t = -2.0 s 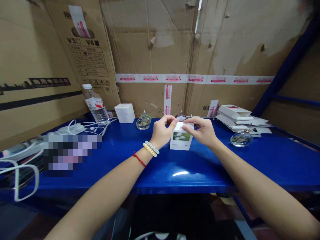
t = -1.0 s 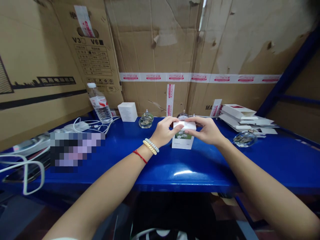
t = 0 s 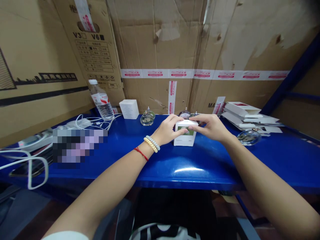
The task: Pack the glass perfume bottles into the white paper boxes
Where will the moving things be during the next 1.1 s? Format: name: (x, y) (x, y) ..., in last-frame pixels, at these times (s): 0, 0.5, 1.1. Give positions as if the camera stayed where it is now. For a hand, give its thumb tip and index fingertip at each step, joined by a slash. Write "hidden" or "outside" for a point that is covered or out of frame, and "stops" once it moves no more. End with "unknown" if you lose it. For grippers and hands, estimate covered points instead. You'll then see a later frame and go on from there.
white box with green picture: (186, 133) (155, 130) (125, 114)
left hand: (187, 130)/(184, 121) (154, 128)/(157, 119) (121, 111)/(125, 105)
right hand: (188, 127)/(187, 122) (179, 146)/(173, 121) (176, 150)/(170, 132)

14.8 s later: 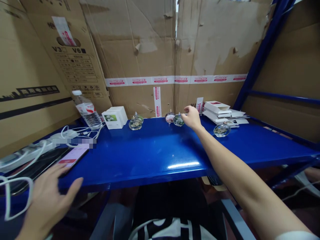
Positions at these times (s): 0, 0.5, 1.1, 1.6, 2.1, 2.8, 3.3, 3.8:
round greenish glass perfume bottle: (178, 120) (178, 121) (170, 122) (167, 122) stops
white box with pink picture: (217, 107) (217, 107) (217, 107) (217, 107) (215, 106) (164, 96) (159, 120) (161, 123)
right hand: (184, 115)/(183, 111) (181, 122)/(182, 119) (176, 123)/(174, 119) (190, 112)/(192, 108) (211, 109)/(225, 103) (167, 113)/(178, 96) (161, 125)/(163, 113) (161, 126)/(161, 126)

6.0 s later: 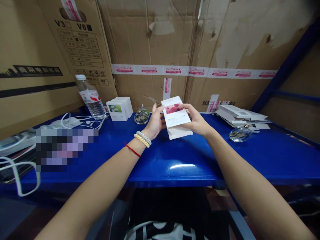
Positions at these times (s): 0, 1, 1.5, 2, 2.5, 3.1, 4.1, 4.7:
white box with pink picture: (175, 116) (172, 109) (175, 107) (175, 105) (174, 105) (170, 103) stops
right hand: (177, 125)/(177, 108) (184, 116)/(181, 99) (184, 114)/(182, 100) (185, 113)/(182, 100) (185, 109)/(185, 102) (183, 110)/(186, 111) (182, 110)/(186, 113) (182, 113)/(189, 116)

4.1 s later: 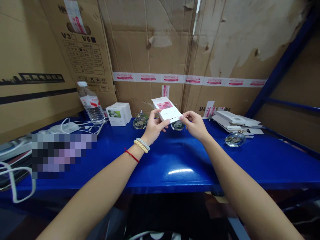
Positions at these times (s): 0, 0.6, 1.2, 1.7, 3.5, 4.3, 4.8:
white box with pink picture: (166, 109) (167, 109) (169, 108) (170, 109) (170, 131) (169, 132) (175, 130)
left hand: (170, 121)/(161, 112) (169, 122)/(160, 111) (173, 124)/(162, 112) (172, 124)/(163, 115) (168, 136)/(169, 118) (163, 137)/(173, 127) (165, 136)/(173, 125)
right hand: (179, 116)/(183, 119) (179, 120)/(186, 122) (182, 118)/(189, 120) (182, 119)/(183, 110) unknown

